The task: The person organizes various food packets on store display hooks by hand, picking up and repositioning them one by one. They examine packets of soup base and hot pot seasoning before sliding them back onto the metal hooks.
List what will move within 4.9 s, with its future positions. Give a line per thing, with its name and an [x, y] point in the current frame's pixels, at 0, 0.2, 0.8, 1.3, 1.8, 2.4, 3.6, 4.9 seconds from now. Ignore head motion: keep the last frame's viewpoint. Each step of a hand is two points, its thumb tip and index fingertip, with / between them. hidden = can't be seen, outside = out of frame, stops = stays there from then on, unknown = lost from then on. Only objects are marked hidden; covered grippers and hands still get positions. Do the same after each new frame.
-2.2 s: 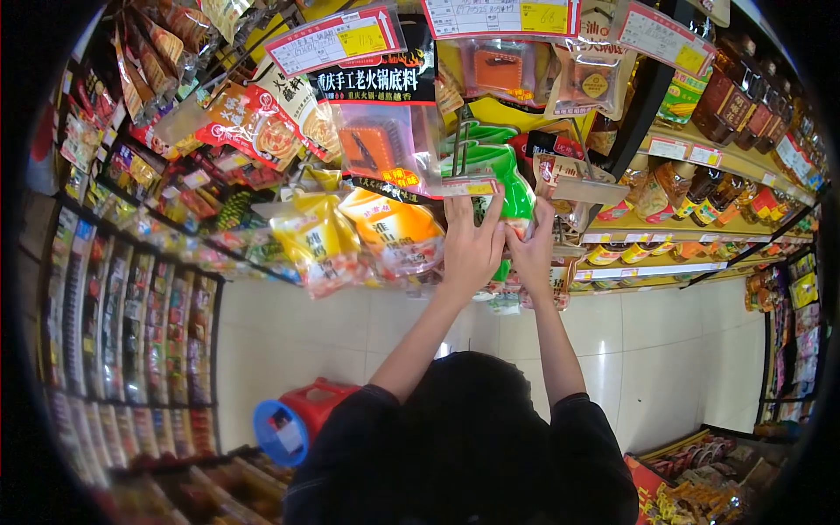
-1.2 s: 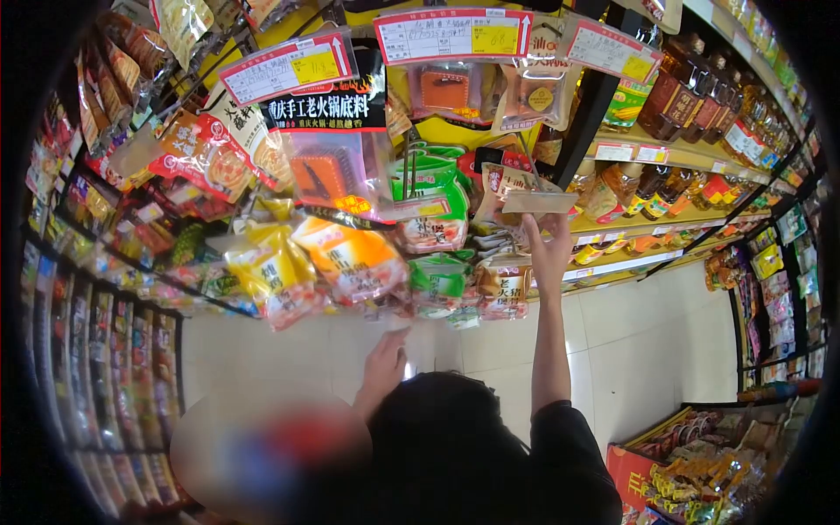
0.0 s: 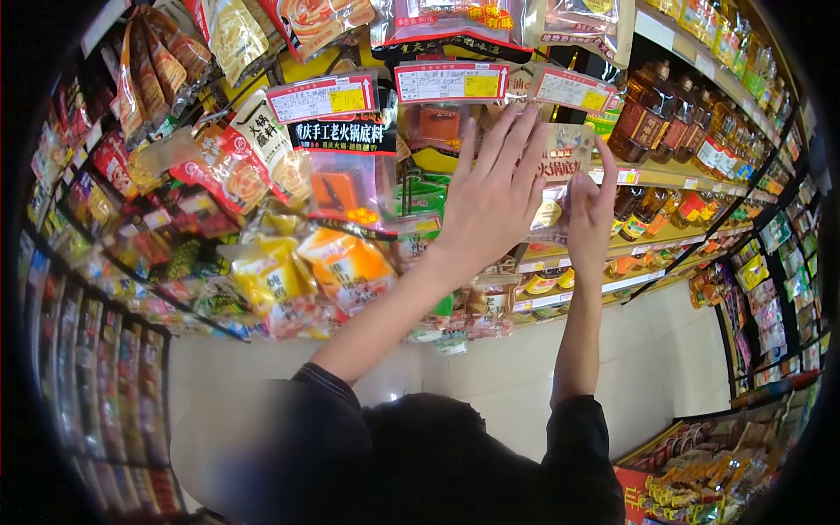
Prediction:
beige hot pot base packet: [555, 181] [561, 165] [565, 144] [545, 125] [490, 118] stops
black and clear hot pot base packet: [346, 171] [346, 171] [346, 171] [346, 171] [346, 171] [346, 173] [474, 172] [475, 145]
left hand: [539, 180]/[544, 132] [544, 161]/[546, 112] [541, 134]/[542, 97] [523, 155]/[537, 108] [413, 368]/[425, 360] [379, 386]/[391, 382] [452, 191]/[452, 134] [472, 160]/[450, 102]
right hand: [580, 175]/[592, 143] [581, 157]/[585, 123] [581, 141]/[582, 108] [559, 130]/[559, 101] [530, 157]/[543, 131] [397, 162]/[399, 168] [522, 155]/[518, 161] [507, 137]/[501, 142]

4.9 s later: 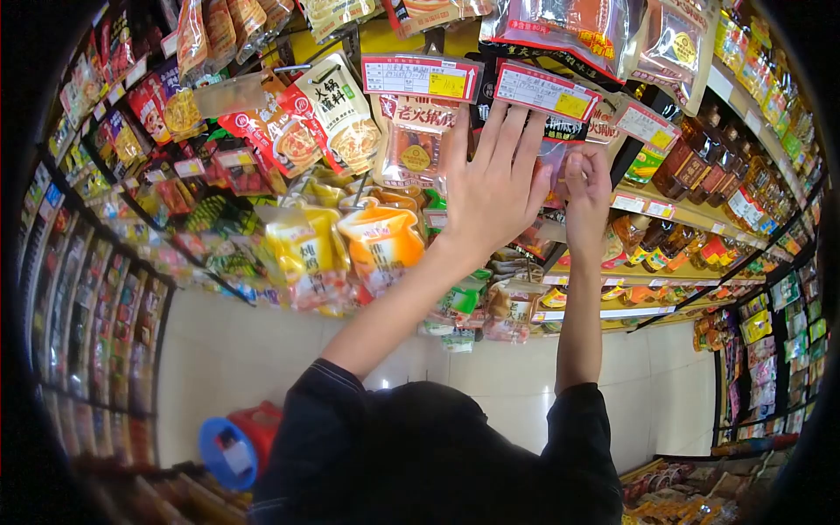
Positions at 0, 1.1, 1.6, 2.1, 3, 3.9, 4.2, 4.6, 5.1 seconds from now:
black and clear hot pot base packet: [556, 157] [547, 149] [534, 146] [512, 137] stops
beige hot pot base packet: [416, 142] [416, 142] [416, 142] [417, 142] [412, 187] [551, 245] [607, 202] [619, 172] [618, 163]
left hand: [545, 169]/[538, 111] [534, 158]/[530, 110] [518, 172]/[522, 123] [394, 165]/[366, 140] [376, 200]/[374, 186] [522, 272]/[506, 235] [596, 220]/[613, 176] [610, 179]/[618, 127] [616, 174]/[620, 126]
right hand: [576, 154]/[567, 157] [563, 150]/[560, 154] [537, 160]/[556, 142] [491, 165]/[502, 123] [492, 160]/[504, 114] [577, 229]/[587, 202] [631, 181]/[629, 165] [635, 148]/[628, 135] [642, 141]/[636, 133]

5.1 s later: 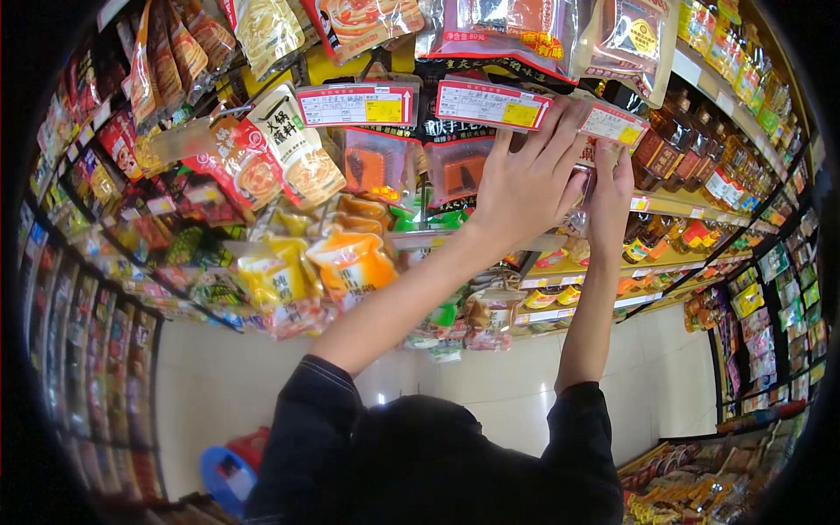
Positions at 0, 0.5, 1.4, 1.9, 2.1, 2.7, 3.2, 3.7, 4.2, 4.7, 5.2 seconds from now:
beige hot pot base packet: [577, 168] [580, 170] [546, 169] stops
black and clear hot pot base packet: [378, 159] [378, 159] [378, 159] [382, 161] [374, 167] [371, 207] [463, 228] [473, 198] [472, 177] [468, 170] [469, 160]
left hand: [578, 177]/[578, 128] [573, 172]/[587, 129] [345, 175]/[329, 149] [365, 164]/[312, 126] [364, 182]/[333, 157] [326, 180]/[331, 169] [445, 226]/[439, 187] [481, 133]/[459, 101] [483, 115]/[457, 85] [454, 100]/[449, 77] [428, 136]/[417, 106]
right hand: [605, 139]/[599, 131] [596, 141]/[594, 138] [470, 200]/[474, 166] [449, 182]/[453, 140] [447, 178]/[451, 137] [471, 175]/[466, 139] [492, 189]/[522, 140] [501, 152]/[533, 112] [509, 134]/[543, 100] [494, 139]/[533, 106] [462, 194]/[457, 160]

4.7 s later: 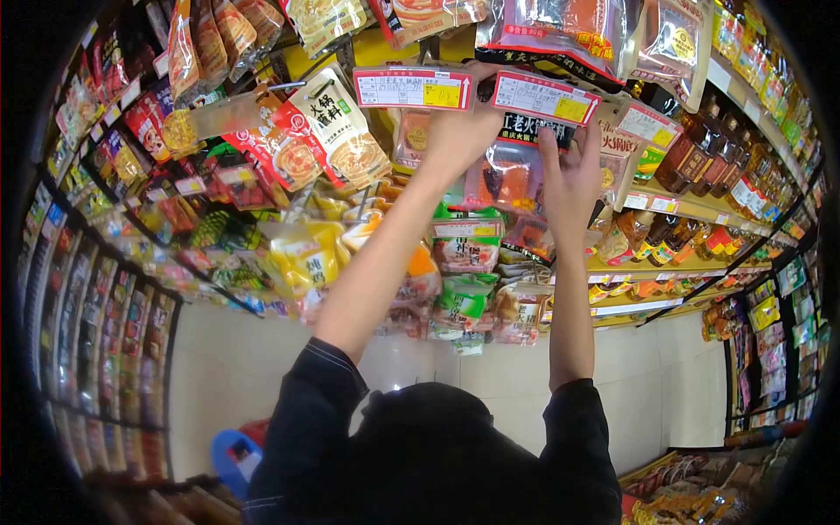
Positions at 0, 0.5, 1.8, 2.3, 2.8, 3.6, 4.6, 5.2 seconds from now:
beige hot pot base packet: [413, 135] hidden [432, 146] [418, 169] [406, 178] [414, 165] [605, 217] [631, 192]
left hand: [503, 91]/[498, 70] [481, 124]/[472, 94] [448, 151]/[400, 103] [422, 174]/[404, 109] [399, 179]/[384, 119] [436, 187]/[393, 132] [570, 201]/[581, 158] [602, 192]/[624, 157]
right hand: [541, 132]/[577, 103] [508, 184]/[506, 150] [498, 184]/[512, 147] [508, 178]/[510, 140] [513, 182]/[512, 143] [515, 177]/[513, 140] [621, 194]/[629, 165] [645, 158]/[654, 132]

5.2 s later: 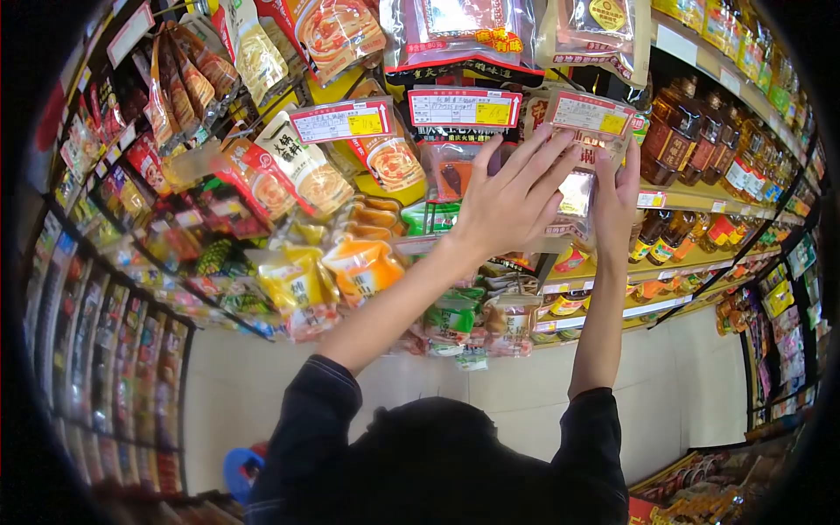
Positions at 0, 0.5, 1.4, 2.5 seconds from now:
beige hot pot base packet: [575, 188] [577, 167] [585, 169] [570, 165]
left hand: [554, 193]/[572, 153] [567, 171]/[577, 128] [574, 171]/[585, 127] [561, 167]/[561, 121]
right hand: [602, 150]/[613, 121] [600, 134]/[608, 113] [605, 145]/[608, 127] [581, 152]/[585, 127]

